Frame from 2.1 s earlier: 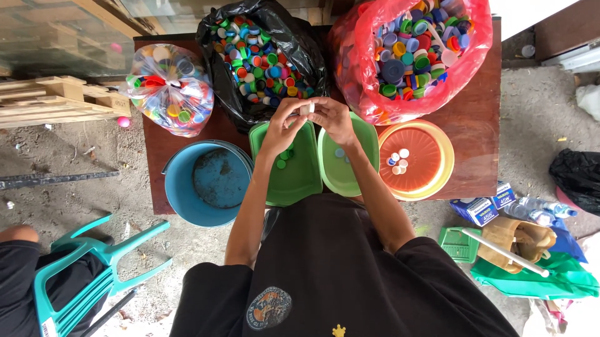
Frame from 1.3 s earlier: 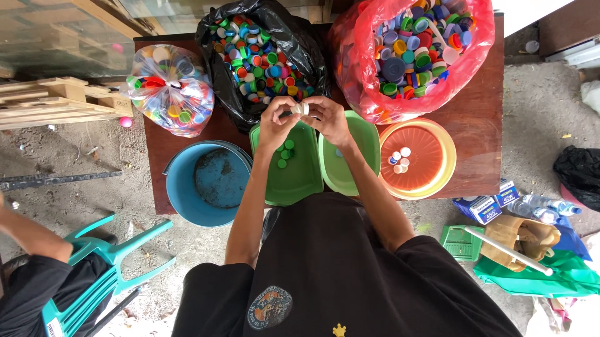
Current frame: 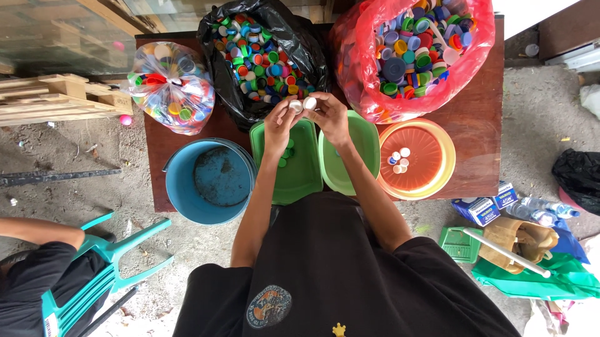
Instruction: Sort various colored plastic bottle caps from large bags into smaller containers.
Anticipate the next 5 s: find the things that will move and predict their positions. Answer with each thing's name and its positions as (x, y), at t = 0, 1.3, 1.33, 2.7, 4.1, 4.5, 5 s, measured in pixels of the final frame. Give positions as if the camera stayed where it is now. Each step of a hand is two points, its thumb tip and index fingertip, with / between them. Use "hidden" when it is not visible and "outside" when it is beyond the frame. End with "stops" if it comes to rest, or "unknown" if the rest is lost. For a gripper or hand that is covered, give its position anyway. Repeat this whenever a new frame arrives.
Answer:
white bottle cap: (309, 103) (304, 99) (303, 100) (320, 122) (428, 180) hidden hidden
left hand: (293, 108)/(296, 97) (287, 103)/(285, 94) (288, 103)/(287, 94) (312, 119)/(314, 114) (409, 177)/(415, 164) (406, 162)/(410, 153) (307, 125)/(309, 114)
right hand: (305, 111)/(311, 95) (303, 106)/(307, 92) (303, 108)/(307, 92) (316, 132)/(323, 114) (424, 181)/(437, 179) (428, 168)/(436, 162) (345, 127)/(346, 117)

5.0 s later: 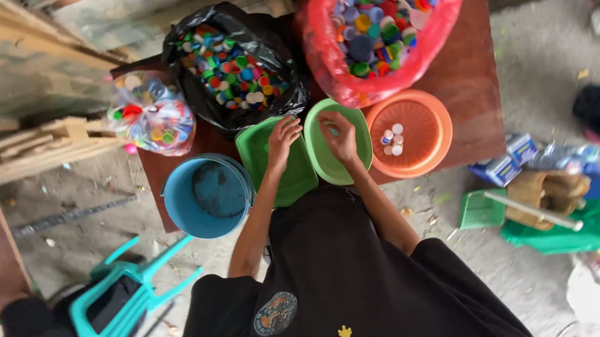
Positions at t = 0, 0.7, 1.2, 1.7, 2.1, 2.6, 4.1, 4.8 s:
white bottle cap: hidden (231, 107) (230, 113) (242, 119) (242, 123) (247, 125) (241, 127) (238, 141)
left hand: (288, 126)/(289, 115) (233, 109)/(229, 102) (238, 117)/(229, 109) (242, 122)/(238, 119) (244, 125)/(240, 122) (248, 127)/(244, 123) (237, 128)/(236, 120) (238, 141)/(235, 134)
right hand: (323, 122)/(322, 112) (237, 111)/(231, 102) (238, 111)/(226, 108) (249, 115)/(242, 111) (243, 107)/(236, 101) (244, 115)/(234, 111) (246, 129)/(241, 117) (237, 149)/(232, 132)

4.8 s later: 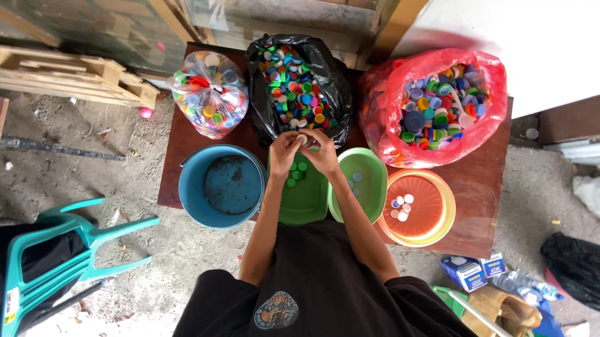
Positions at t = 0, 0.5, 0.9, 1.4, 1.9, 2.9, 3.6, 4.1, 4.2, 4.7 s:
white bottle cap: (301, 139) (303, 140) (305, 139) (303, 141) (304, 141) (330, 149) (418, 216) (417, 222) (418, 223) hidden
left hand: (300, 139)/(299, 132) (302, 139)/(299, 131) (304, 140)/(300, 131) (302, 141)/(298, 132) (301, 139)/(300, 131) (325, 152)/(327, 144) (413, 221)/(418, 212) (416, 235)/(419, 215) (416, 236)/(419, 215) (393, 200)/(397, 188)
right hand: (298, 146)/(302, 129) (300, 148)/(303, 131) (300, 146)/(307, 132) (300, 149)/(304, 135) (306, 149)/(310, 134) (330, 148)/(329, 145) (412, 215)/(422, 208) (415, 222)/(426, 215) (415, 223)/(426, 216) (402, 196)/(408, 189)

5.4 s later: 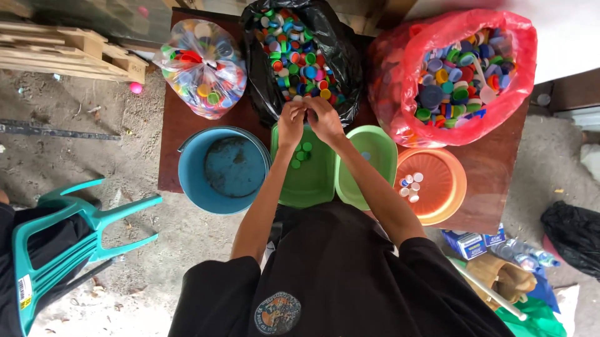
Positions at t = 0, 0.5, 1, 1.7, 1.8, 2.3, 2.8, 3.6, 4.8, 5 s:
white bottle cap: (298, 99) (304, 97) (312, 107) (322, 133) (323, 134) (322, 142) (322, 146) (326, 146) stops
left hand: (302, 109)/(302, 103) (301, 105)/(300, 92) (307, 115)/(305, 102) (318, 136)/(318, 124) (319, 137)/(319, 126) (321, 141)/(318, 130) (321, 145)/(316, 133) (323, 144)/(322, 137) (322, 148)/(318, 139) (318, 147)/(315, 139)
right hand: (308, 112)/(303, 99) (310, 99)/(303, 89) (317, 112)/(318, 102) (320, 145)/(326, 127) (321, 146)/(327, 128) (317, 151)/(328, 136) (317, 155)/(323, 140) (323, 153)/(330, 138) (322, 158)/(329, 142) (322, 159)/(326, 141)

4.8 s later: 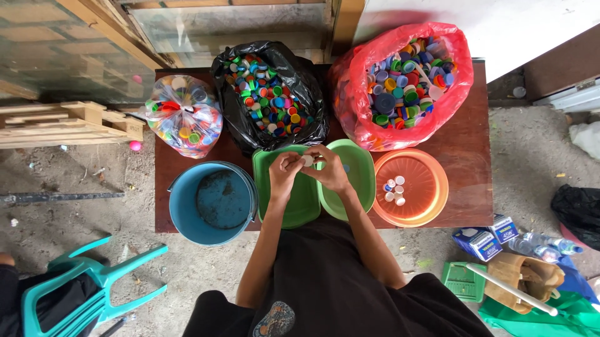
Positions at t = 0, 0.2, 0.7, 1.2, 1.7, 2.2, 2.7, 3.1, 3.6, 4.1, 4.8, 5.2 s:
white bottle cap: (307, 160) (305, 162) (305, 163) (319, 163) (380, 180) (417, 207) (422, 199) hidden hidden hidden hidden hidden
left hand: (303, 162)/(298, 155) (299, 162)/(295, 155) (298, 162)/(294, 155) (310, 161)/(312, 158) (375, 176)/(378, 174) (417, 193)/(416, 200) (413, 189)/(412, 195) (366, 164)/(372, 160) (275, 140)/(281, 133) (249, 108)/(254, 105) (246, 125)/(253, 118) (264, 127)/(265, 120)
right hand: (301, 169)/(305, 154) (302, 170)/(301, 153) (300, 170)/(306, 155) (311, 170)/(319, 155) (373, 186)/(383, 172) (417, 210)/(424, 200) (414, 198)/(427, 192) (367, 174)/(371, 162) (287, 142)/(281, 136) (260, 120)/(254, 108) (261, 118)/(260, 113) (273, 116)/(273, 109)

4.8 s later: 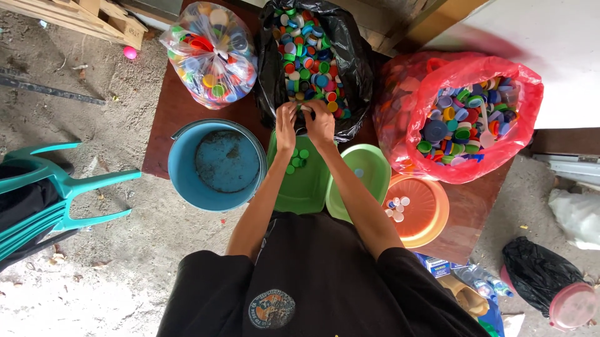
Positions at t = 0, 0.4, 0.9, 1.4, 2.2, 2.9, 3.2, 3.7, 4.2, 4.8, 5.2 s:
white bottle cap: (305, 108) (318, 116) (328, 149) (323, 155) (323, 159) (325, 163) (336, 167) (387, 207) (420, 241) (419, 234) hidden
left hand: (283, 108)/(291, 102) (304, 122)/(308, 113) (319, 146)/(320, 138) (316, 158)/(317, 148) (320, 165)/(320, 151) (320, 165)/(321, 155) (330, 166)/(332, 158) (382, 201)/(381, 197) (414, 242)/(420, 234) (417, 244)/(419, 224) (407, 227)/(413, 210)
right hand: (304, 110)/(305, 104) (320, 117)/(323, 109) (321, 158)/(329, 142) (320, 164)/(328, 150) (320, 170)/(328, 151) (321, 172)/(328, 157) (333, 178)/(341, 159) (384, 213)/(399, 203) (418, 242)/(430, 238) (414, 237)/(430, 232) (414, 229)/(429, 227)

